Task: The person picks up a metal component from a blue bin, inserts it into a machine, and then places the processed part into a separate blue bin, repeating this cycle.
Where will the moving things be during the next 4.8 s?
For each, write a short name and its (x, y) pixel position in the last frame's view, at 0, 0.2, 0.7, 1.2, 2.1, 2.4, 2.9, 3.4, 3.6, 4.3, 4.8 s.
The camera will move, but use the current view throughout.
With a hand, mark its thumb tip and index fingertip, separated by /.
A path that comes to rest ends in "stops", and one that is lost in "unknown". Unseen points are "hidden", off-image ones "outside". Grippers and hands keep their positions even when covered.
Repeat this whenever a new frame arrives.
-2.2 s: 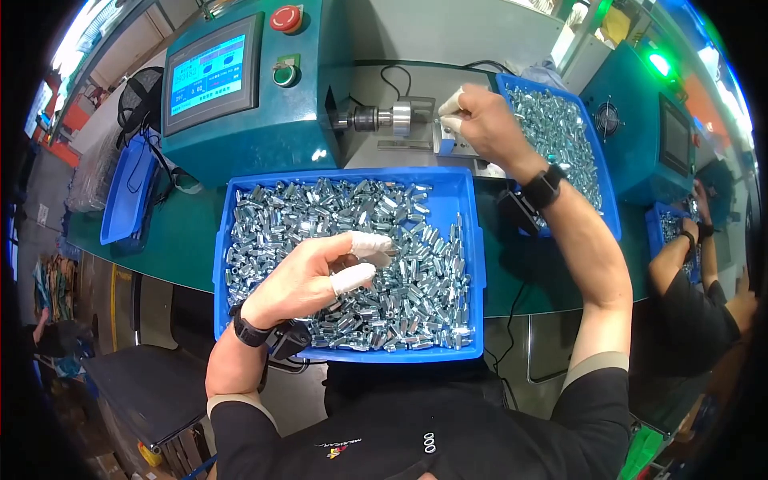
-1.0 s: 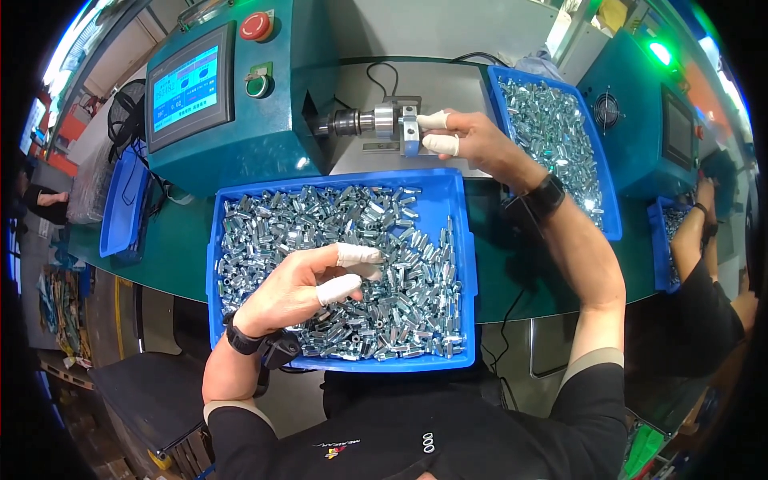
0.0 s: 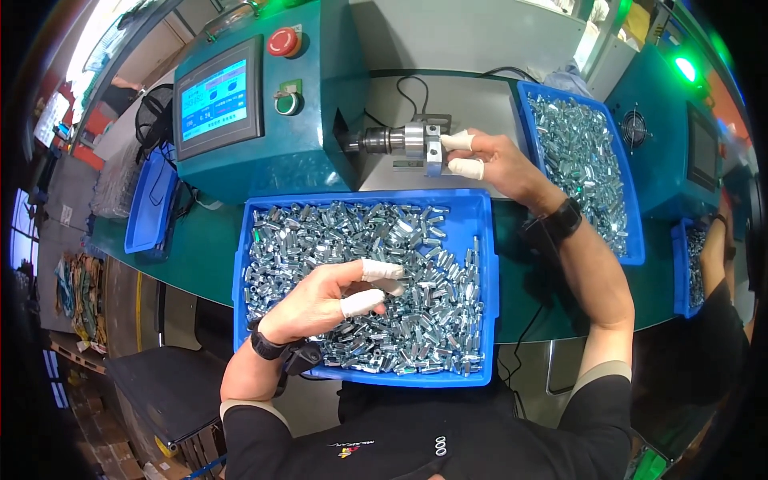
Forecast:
sliding metal fixture block: (433, 150) (434, 152) (462, 159) stops
handful of small metal components: (391, 286) (390, 284) (393, 275) (378, 277) (386, 272) (389, 272) (388, 274) stops
left hand: (382, 298)/(399, 271) (384, 293)/(400, 267) (391, 287)/(409, 263) (379, 288)/(396, 261) (384, 285)/(402, 260) (388, 284)/(404, 260) (381, 282)/(398, 259) (380, 286)/(398, 263) stops
right hand: (454, 169)/(441, 144) (455, 167)/(440, 146) (458, 131)/(470, 116) (521, 142)/(533, 124) (463, 265)/(462, 258) (468, 263)/(465, 260) (469, 143)/(469, 131) (470, 136)/(469, 127) (475, 141)/(476, 130) (471, 133)/(475, 130) (485, 161)/(474, 142)

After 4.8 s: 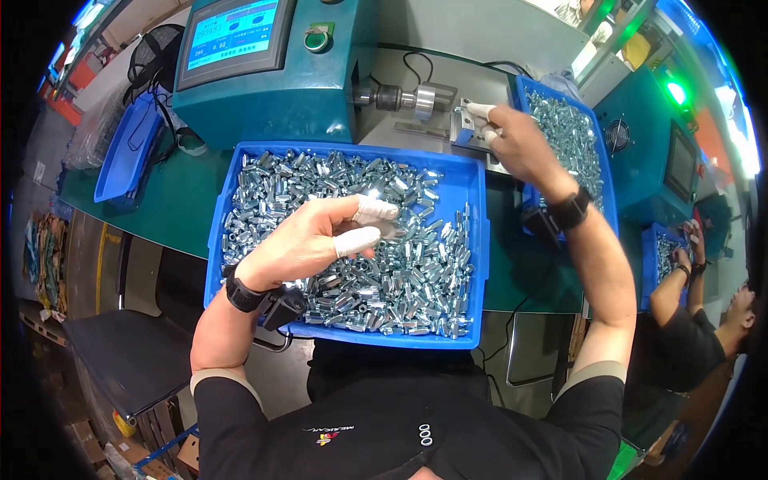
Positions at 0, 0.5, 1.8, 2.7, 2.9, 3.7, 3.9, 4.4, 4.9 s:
sliding metal fixture block: (463, 126) (457, 122) (435, 115) (464, 126) stops
small silver metal component: hidden hidden hidden hidden hidden (458, 203) (474, 121) (464, 106) (465, 103)
right hand: (482, 134)/(473, 116) (470, 138)/(458, 118) (450, 137)/(437, 113) (465, 100)/(478, 80) (531, 127)/(542, 108) (466, 205)/(461, 198) (477, 133)/(477, 124) (474, 109)/(472, 102) (476, 114)/(474, 106)

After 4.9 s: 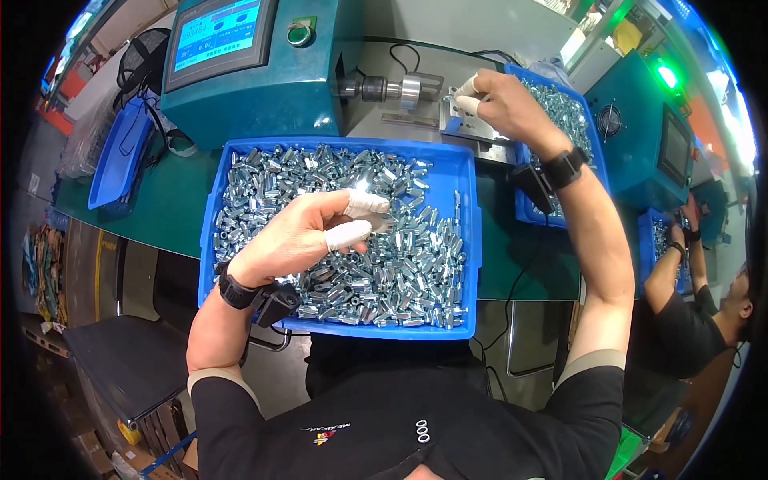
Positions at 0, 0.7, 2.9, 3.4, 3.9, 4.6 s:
right hand: (464, 102)/(462, 95) (449, 112)/(445, 102) (444, 90)/(461, 68) (514, 141)/(523, 125) (463, 205)/(463, 198) (469, 100)/(467, 92)

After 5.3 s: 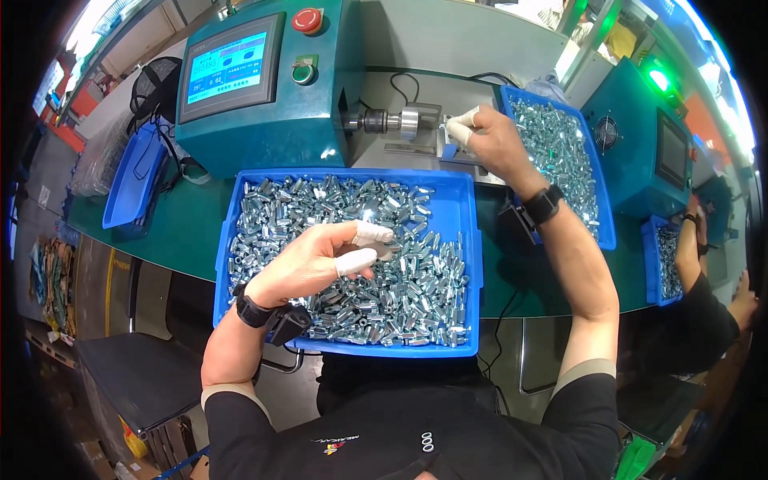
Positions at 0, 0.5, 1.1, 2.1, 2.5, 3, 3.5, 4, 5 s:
sliding metal fixture block: (448, 143) (447, 139) (425, 134) (427, 132) (450, 137) stops
right hand: (454, 128)/(455, 119) (451, 144)/(452, 133) (436, 152)/(426, 133) (438, 150)/(427, 132) (455, 127)/(454, 134) (446, 120)/(460, 103) (570, 144)/(581, 136) (431, 197)/(426, 194) (459, 123)/(457, 115)

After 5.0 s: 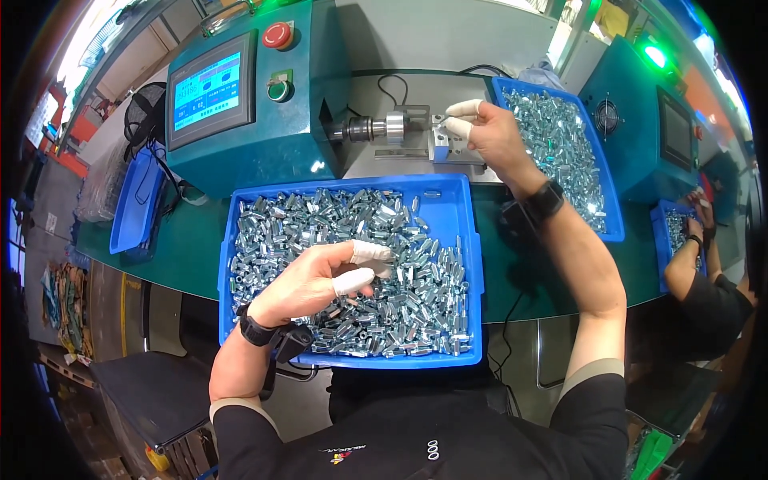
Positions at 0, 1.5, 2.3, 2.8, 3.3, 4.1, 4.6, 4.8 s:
sliding metal fixture block: (440, 143) (440, 143) (439, 142) (417, 136) stops
right hand: (449, 123)/(447, 113) (446, 140)/(443, 128) (445, 152)/(441, 134) (432, 151)/(421, 137) (437, 145)/(422, 135) (431, 154)/(416, 138) (427, 154)/(415, 138) (426, 148)/(415, 134)

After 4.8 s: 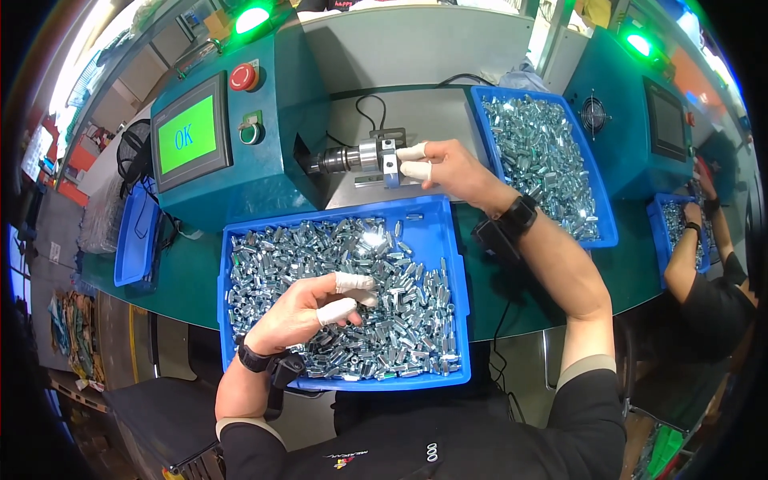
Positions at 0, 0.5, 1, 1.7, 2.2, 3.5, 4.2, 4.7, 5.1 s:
sliding metal fixture block: (390, 163) (416, 165) (416, 165) (416, 165) (416, 165) (416, 165) (417, 163) (391, 162) (390, 163)
right hand: (405, 171)/(395, 157) (401, 146)/(419, 134) (532, 160)/(542, 136) (427, 227)/(422, 222) (436, 225)/(434, 221) (431, 147)/(430, 141) (425, 173)/(425, 149) (412, 182)/(401, 154) (412, 183)/(400, 154)

